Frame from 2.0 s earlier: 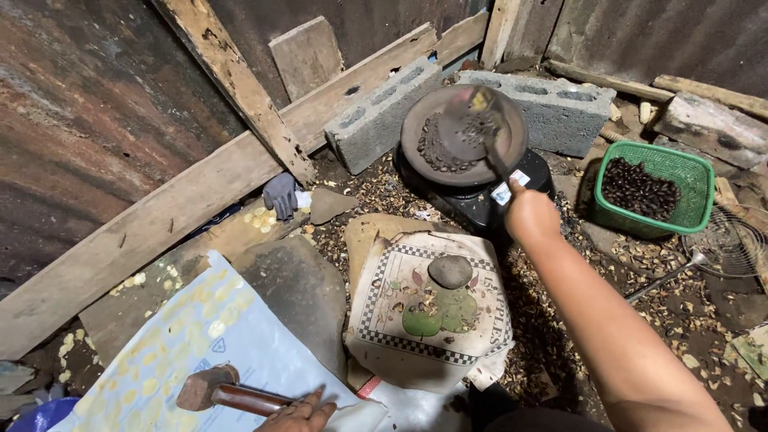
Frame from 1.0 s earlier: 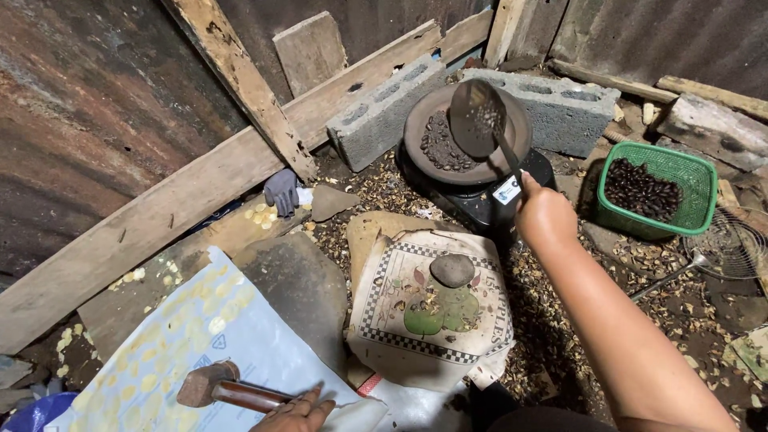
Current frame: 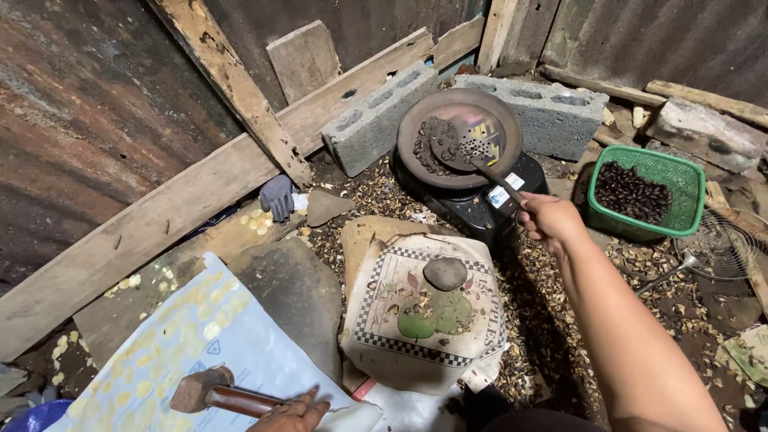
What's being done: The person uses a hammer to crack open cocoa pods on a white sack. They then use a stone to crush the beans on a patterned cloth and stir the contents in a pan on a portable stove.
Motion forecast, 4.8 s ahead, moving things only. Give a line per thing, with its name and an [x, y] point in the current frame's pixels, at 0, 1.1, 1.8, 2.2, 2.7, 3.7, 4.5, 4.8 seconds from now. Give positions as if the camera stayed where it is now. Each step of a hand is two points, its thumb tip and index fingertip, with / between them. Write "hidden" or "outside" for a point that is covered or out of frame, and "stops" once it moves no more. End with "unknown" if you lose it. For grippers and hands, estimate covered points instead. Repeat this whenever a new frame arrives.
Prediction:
round grey stone: [445, 274] [445, 274] [445, 274] [445, 274] [445, 274] [445, 274] [441, 290] [431, 294]
left hand: [309, 427]/[328, 403] [310, 431]/[328, 405] outside/[331, 408] [345, 413]/[357, 387] [375, 222]/[384, 213] [361, 281]/[365, 291] [427, 310]/[423, 299] [407, 302]/[409, 293]
right hand: [527, 200]/[517, 196] [522, 207]/[523, 206] [521, 208]/[523, 205] [525, 213]/[528, 209] [523, 218]/[529, 212] [391, 281]/[380, 270] [444, 304]/[441, 277] [431, 306]/[433, 283]

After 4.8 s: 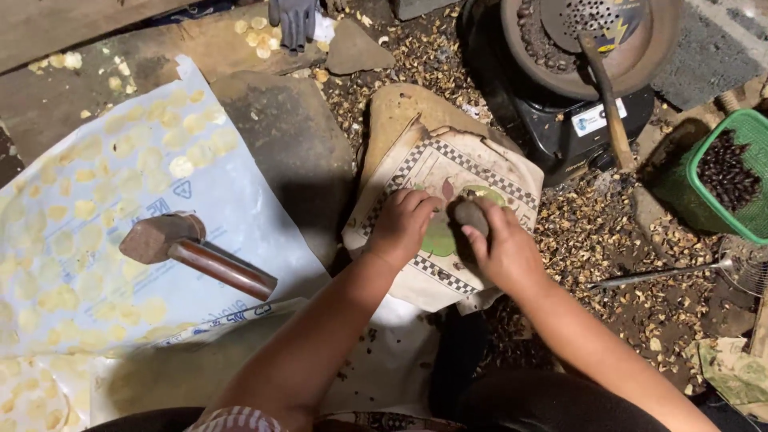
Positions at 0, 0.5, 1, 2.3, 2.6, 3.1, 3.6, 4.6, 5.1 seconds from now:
round grey stone: [469, 216] [465, 214] [456, 208] [455, 205] [446, 199] [446, 210] [438, 198] [419, 205] [407, 203]
left hand: [434, 214]/[441, 205] [440, 222]/[443, 207] [431, 213]/[429, 203] [432, 217]/[426, 203] [410, 215]/[414, 206] [424, 219]/[418, 205] [399, 211]/[399, 202] [397, 213]/[401, 191] [405, 233]/[385, 192]
right hand: [465, 231]/[475, 205] [460, 231]/[467, 201] [458, 222]/[464, 194] [451, 222]/[458, 191] [443, 216]/[450, 186] [444, 230]/[449, 196] [438, 214]/[443, 187] [422, 221]/[428, 197] [410, 222]/[409, 189]

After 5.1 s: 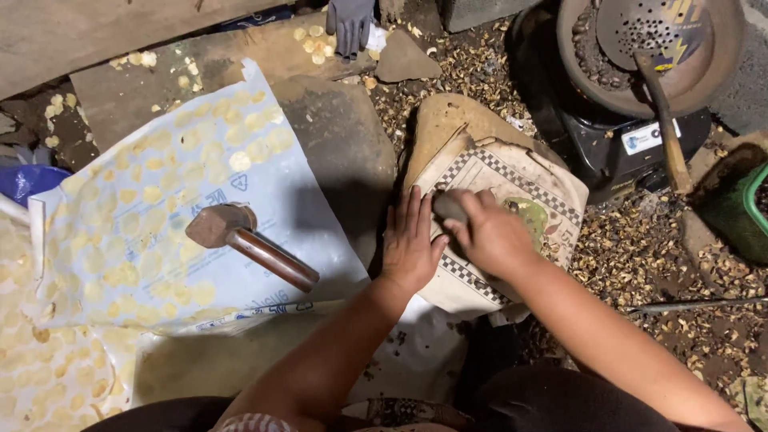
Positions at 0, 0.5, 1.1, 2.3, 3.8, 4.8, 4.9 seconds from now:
round grey stone: [449, 208] [455, 208] [492, 180] stops
hammer with brown handle: [241, 239] [241, 239] [241, 239] [241, 239] [241, 239] [274, 218] [306, 220]
left hand: [444, 237]/[429, 195] [450, 239]/[432, 196] [454, 239]/[433, 196] [443, 222]/[447, 213] [418, 215]/[422, 222] [195, 202]/[193, 190] [193, 200]/[195, 189]
right hand: [452, 226]/[452, 194] [465, 222]/[458, 191] [467, 232]/[469, 230] [466, 234]/[464, 224] [434, 234]/[434, 217] [276, 247]/[299, 232] [301, 244]/[330, 238]

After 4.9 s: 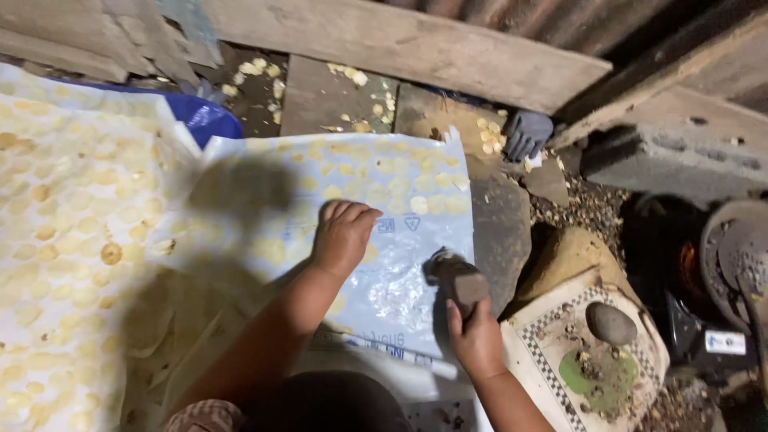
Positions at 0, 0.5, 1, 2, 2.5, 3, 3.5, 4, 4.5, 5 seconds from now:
hammer with brown handle: [461, 288] [540, 239] [500, 216] [489, 217] [481, 212] [523, 215] [457, 208] [485, 207] [429, 217] [450, 203]
left hand: [376, 225]/[384, 217] [454, 224]/[453, 204] [368, 217]/[370, 205] [354, 228]/[352, 211] [353, 221]/[353, 216] [420, 228]/[417, 224] [345, 224]/[349, 218] [396, 230]/[399, 212] [332, 231]/[335, 225] [375, 230]/[377, 220]
right hand: [447, 307]/[468, 311] [514, 248]/[505, 264] [478, 238]/[507, 229] [469, 234]/[488, 239] [463, 230]/[487, 233] [491, 230]/[492, 244] [441, 233]/[466, 232] [454, 235]/[479, 237] [418, 242]/[442, 236] [426, 230]/[447, 231]

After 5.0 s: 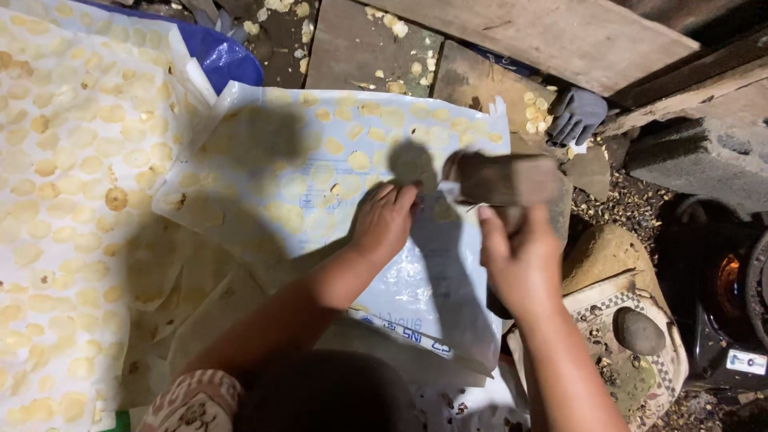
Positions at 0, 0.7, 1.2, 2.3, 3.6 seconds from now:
hammer with brown handle: [506, 186] [453, 195] [497, 206] [468, 289] [468, 266]
left hand: [409, 204]/[413, 194] [327, 177]/[325, 168] [388, 213]/[386, 192] [350, 200]/[323, 162] [402, 287]/[415, 265]
right hand: [475, 213]/[498, 217] [436, 219]/[466, 217] [455, 224]/[463, 247] [458, 309]/[480, 317] outside

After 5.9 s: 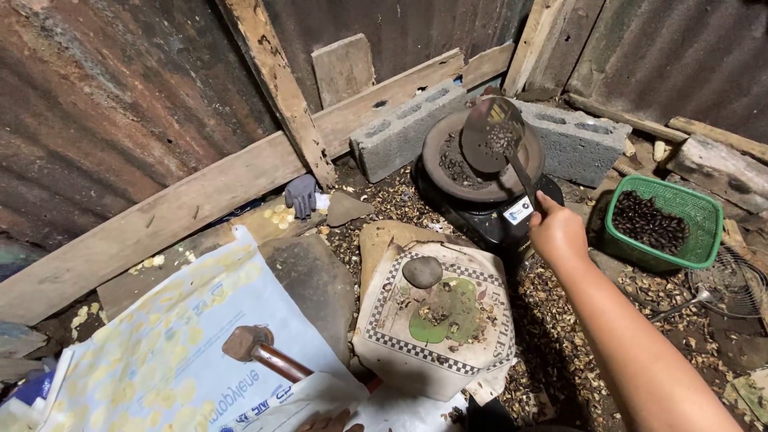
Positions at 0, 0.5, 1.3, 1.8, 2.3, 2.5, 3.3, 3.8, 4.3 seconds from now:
slotted metal ladle with wooden handle: [499, 144] [480, 167] [479, 159] [482, 170] [484, 170] [486, 170] [473, 169] [467, 159] [478, 165]
right hand: [536, 218]/[538, 197] [518, 227]/[516, 214] [527, 221]/[528, 215] [528, 230]/[530, 227] [531, 232]/[535, 229] [533, 234]/[537, 230] [535, 237]/[539, 229] [528, 227]/[537, 218] [422, 335]/[420, 320]

